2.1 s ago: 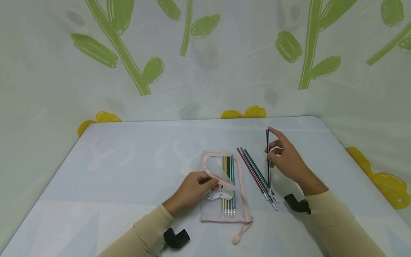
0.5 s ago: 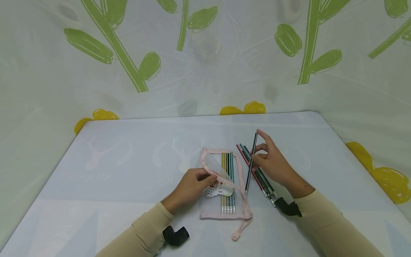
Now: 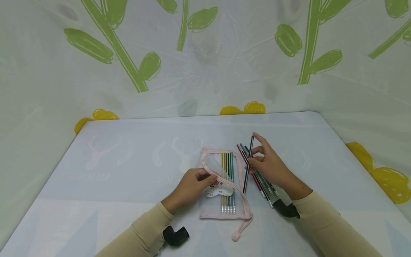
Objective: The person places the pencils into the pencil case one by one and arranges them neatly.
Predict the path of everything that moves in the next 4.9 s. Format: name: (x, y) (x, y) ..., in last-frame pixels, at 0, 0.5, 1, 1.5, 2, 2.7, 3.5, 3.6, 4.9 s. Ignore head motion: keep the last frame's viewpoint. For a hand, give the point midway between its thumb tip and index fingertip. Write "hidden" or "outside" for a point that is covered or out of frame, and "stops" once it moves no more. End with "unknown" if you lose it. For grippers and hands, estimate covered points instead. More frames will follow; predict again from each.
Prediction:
dark blue striped pencil: (248, 167) (246, 170) (244, 172) (242, 175) (242, 176) (240, 179) (237, 183) stops
right hand: (250, 145) (246, 149) (244, 151) (243, 153) (242, 155) (238, 158) (232, 162) stops

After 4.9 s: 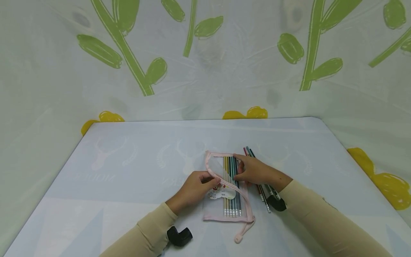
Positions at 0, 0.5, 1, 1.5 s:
right hand: (232, 167) (236, 165) (248, 159) (258, 157)

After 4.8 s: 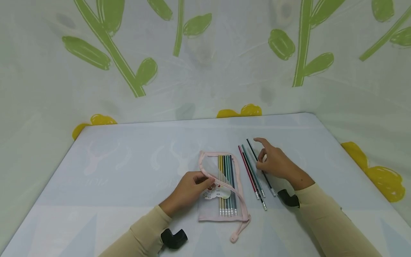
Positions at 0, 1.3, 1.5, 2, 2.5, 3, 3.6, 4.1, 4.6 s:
dark blue striped pencil: (261, 168) (255, 166) (254, 164) (247, 168) (244, 170) (242, 174) stops
right hand: (255, 151) (254, 145) (253, 145) (247, 147) (243, 150) (241, 155) stops

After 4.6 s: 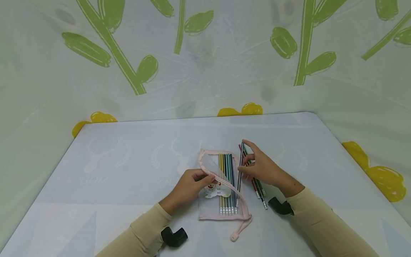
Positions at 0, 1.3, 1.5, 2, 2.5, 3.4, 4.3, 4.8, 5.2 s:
dark blue striped pencil: (240, 174) (231, 183) stops
right hand: (239, 154) (225, 161) (225, 162) (226, 163) (232, 156) (247, 155) (249, 160) stops

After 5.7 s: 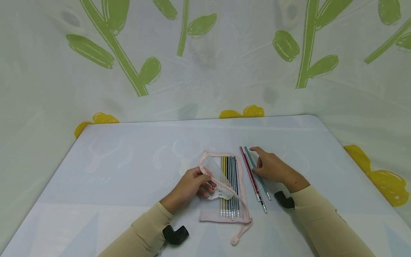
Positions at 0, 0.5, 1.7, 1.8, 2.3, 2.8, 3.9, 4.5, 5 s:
teal pencil: (258, 173) (258, 171) (255, 161) (255, 161) (248, 166) (244, 171) (238, 181) (237, 182) (236, 183)
right hand: (250, 160) (253, 156) (253, 144) (253, 144) (248, 146) (244, 150) (237, 160) (235, 162) (233, 163)

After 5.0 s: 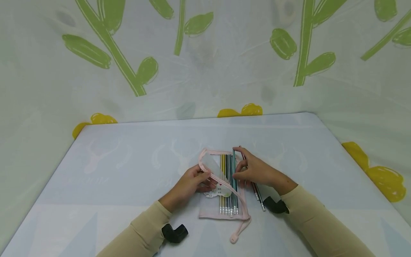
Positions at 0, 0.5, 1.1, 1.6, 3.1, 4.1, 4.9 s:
right hand: (232, 162) (231, 163) (231, 162) (238, 155) (246, 157) (247, 157) (246, 153)

